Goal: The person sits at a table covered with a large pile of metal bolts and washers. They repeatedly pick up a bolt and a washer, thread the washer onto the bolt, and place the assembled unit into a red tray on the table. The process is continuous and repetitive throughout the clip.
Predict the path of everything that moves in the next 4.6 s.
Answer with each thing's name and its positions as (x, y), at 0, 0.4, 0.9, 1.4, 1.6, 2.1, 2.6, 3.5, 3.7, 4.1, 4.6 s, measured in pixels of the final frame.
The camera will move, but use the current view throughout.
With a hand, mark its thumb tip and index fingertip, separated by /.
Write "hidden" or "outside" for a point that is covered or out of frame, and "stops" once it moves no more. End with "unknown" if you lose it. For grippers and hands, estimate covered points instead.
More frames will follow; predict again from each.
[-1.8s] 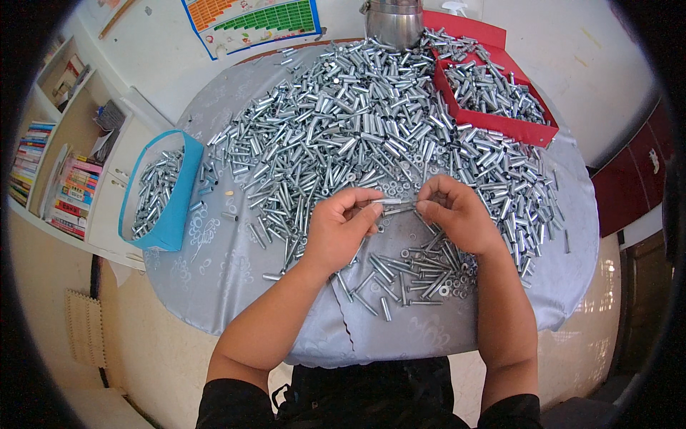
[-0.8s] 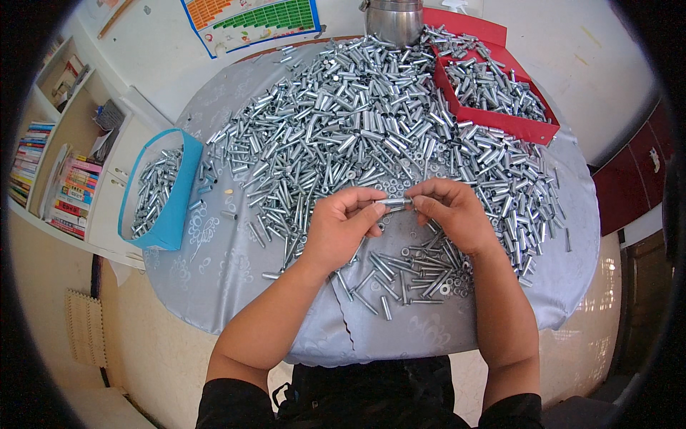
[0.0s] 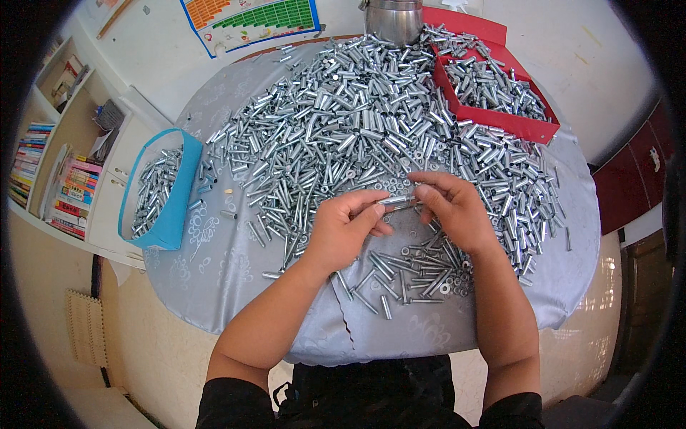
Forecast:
metal expansion bolt with sleeve: (393, 201) (389, 199) (390, 199) (391, 200) (391, 201) (390, 205) (391, 204) (384, 194) (387, 195) (389, 197) (374, 186)
left hand: (379, 209)/(387, 197) (376, 204)/(384, 194) (377, 205)/(385, 195) (376, 205)/(384, 195) (377, 205)/(384, 195) (378, 207)/(386, 199) (379, 208)/(385, 199) (370, 199)/(374, 188) (373, 202)/(378, 190) (376, 204)/(382, 192) (362, 193)/(369, 182)
right hand: (418, 198)/(412, 192) (420, 236)/(416, 229) (420, 210)/(420, 203) (415, 201)/(416, 198) (414, 203)/(415, 201) (411, 207)/(412, 205) (412, 205)/(412, 201) (416, 201)/(417, 196) (410, 203)/(412, 198) (408, 204)/(407, 194) (409, 247)/(404, 238)

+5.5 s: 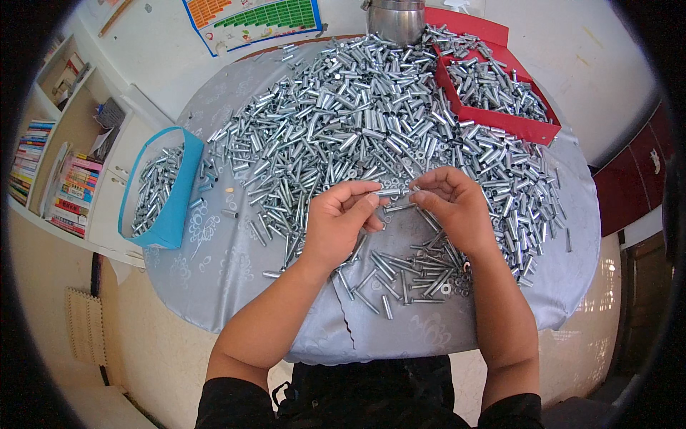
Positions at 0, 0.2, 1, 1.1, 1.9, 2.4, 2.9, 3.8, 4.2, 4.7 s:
left hand: (374, 198)/(379, 187) (374, 199)/(380, 189) (377, 202)/(383, 191) (379, 205)/(385, 194) (378, 202)/(384, 190) (378, 203)/(385, 192) (378, 202)/(384, 192) (378, 202)/(384, 193) (378, 203)/(385, 192) (384, 210)/(389, 196)
right hand: (419, 196)/(418, 182) (414, 201)/(410, 184) (414, 196)/(410, 198) (414, 193)/(414, 211) (415, 191)/(414, 199) (413, 191)/(411, 200) (413, 198)/(415, 211) (408, 202)/(409, 201) (410, 203)/(410, 209) (410, 202)/(412, 210)

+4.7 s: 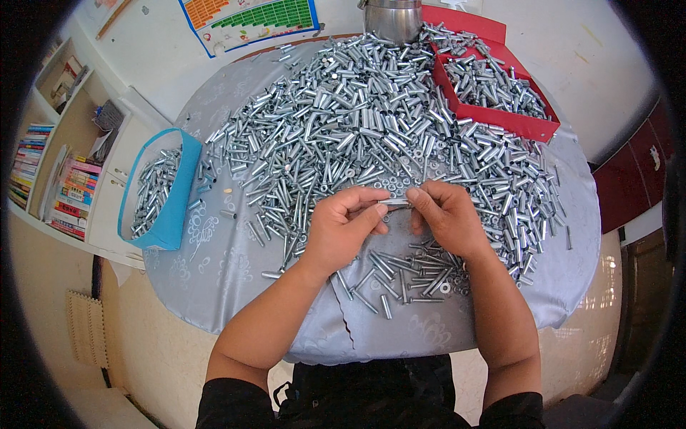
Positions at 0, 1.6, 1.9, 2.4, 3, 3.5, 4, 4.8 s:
long thin metal bolt: (402, 206) (402, 206) (402, 206) (402, 206) (397, 215) (371, 208) (379, 199) (381, 197)
handful of metal sleeves: hidden hidden hidden hidden hidden hidden (523, 161) (440, 157)
left hand: (382, 209)/(387, 196) (360, 192)/(366, 186) (357, 191)/(364, 185) (356, 192)/(357, 182) (386, 227)/(385, 218) (378, 215)/(378, 204) (376, 208)/(374, 197) (376, 205)/(374, 195)
right hand: (408, 201)/(411, 209) (497, 147)/(477, 129) (462, 155)/(444, 161) (429, 183)/(429, 179) (442, 171)/(443, 169) (425, 188)/(428, 176) (514, 155)/(531, 151) (444, 167)/(448, 147)

